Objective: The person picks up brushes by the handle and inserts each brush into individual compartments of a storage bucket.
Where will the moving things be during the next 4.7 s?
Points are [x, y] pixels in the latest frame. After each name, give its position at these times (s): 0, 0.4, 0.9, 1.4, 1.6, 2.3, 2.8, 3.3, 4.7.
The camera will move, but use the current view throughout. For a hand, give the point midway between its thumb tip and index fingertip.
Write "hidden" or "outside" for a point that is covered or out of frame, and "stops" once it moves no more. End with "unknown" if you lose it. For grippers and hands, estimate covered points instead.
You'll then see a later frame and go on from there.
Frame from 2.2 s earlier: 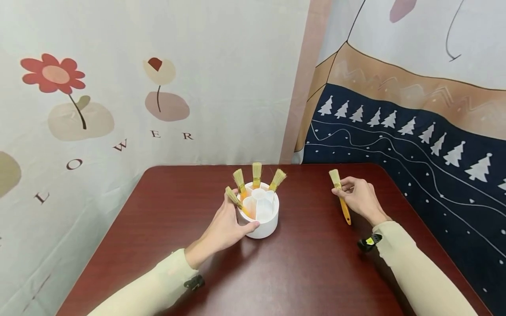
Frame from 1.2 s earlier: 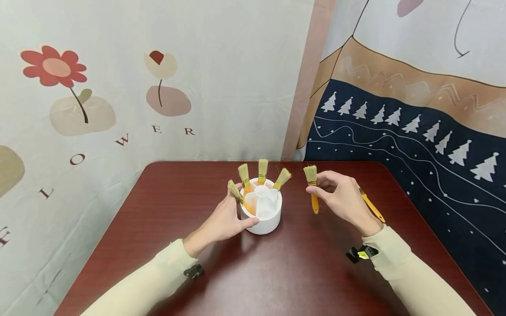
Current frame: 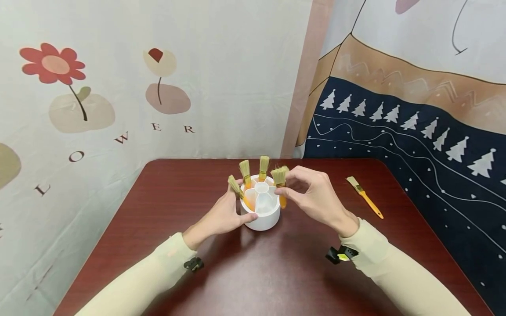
small paintbrush with orange handle: [281, 188] [274, 188] [268, 191] [264, 200] [263, 203] [262, 206] [258, 207] [251, 207] [251, 207]
right hand: [271, 191] [263, 192] [257, 195] [255, 206] [257, 208] [255, 212] [258, 209] [280, 206] [327, 187]

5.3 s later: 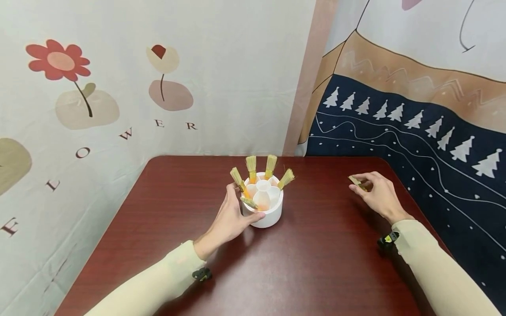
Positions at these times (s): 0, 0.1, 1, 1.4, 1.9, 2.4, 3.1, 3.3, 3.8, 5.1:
small paintbrush with orange handle: [364, 190] [365, 191] [366, 194] [368, 194] [369, 192] [364, 192] [356, 190] [354, 189] [346, 189] [314, 192]
right hand: [346, 182] [348, 182] [355, 188] [356, 188] [358, 187] [353, 185] [345, 181] [343, 180] [336, 180] [306, 190]

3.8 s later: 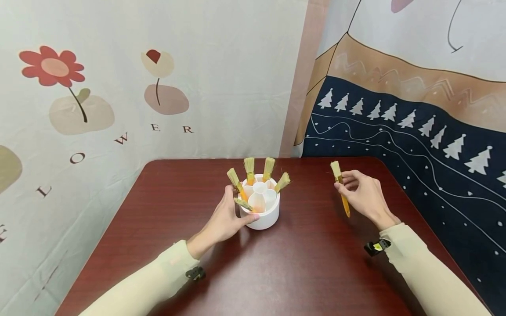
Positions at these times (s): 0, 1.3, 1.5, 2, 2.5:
small paintbrush with orange handle: [342, 189] [310, 192] [302, 191] [286, 190] [278, 191]
right hand: [332, 181] [302, 190] [294, 191] [279, 191] [271, 195]

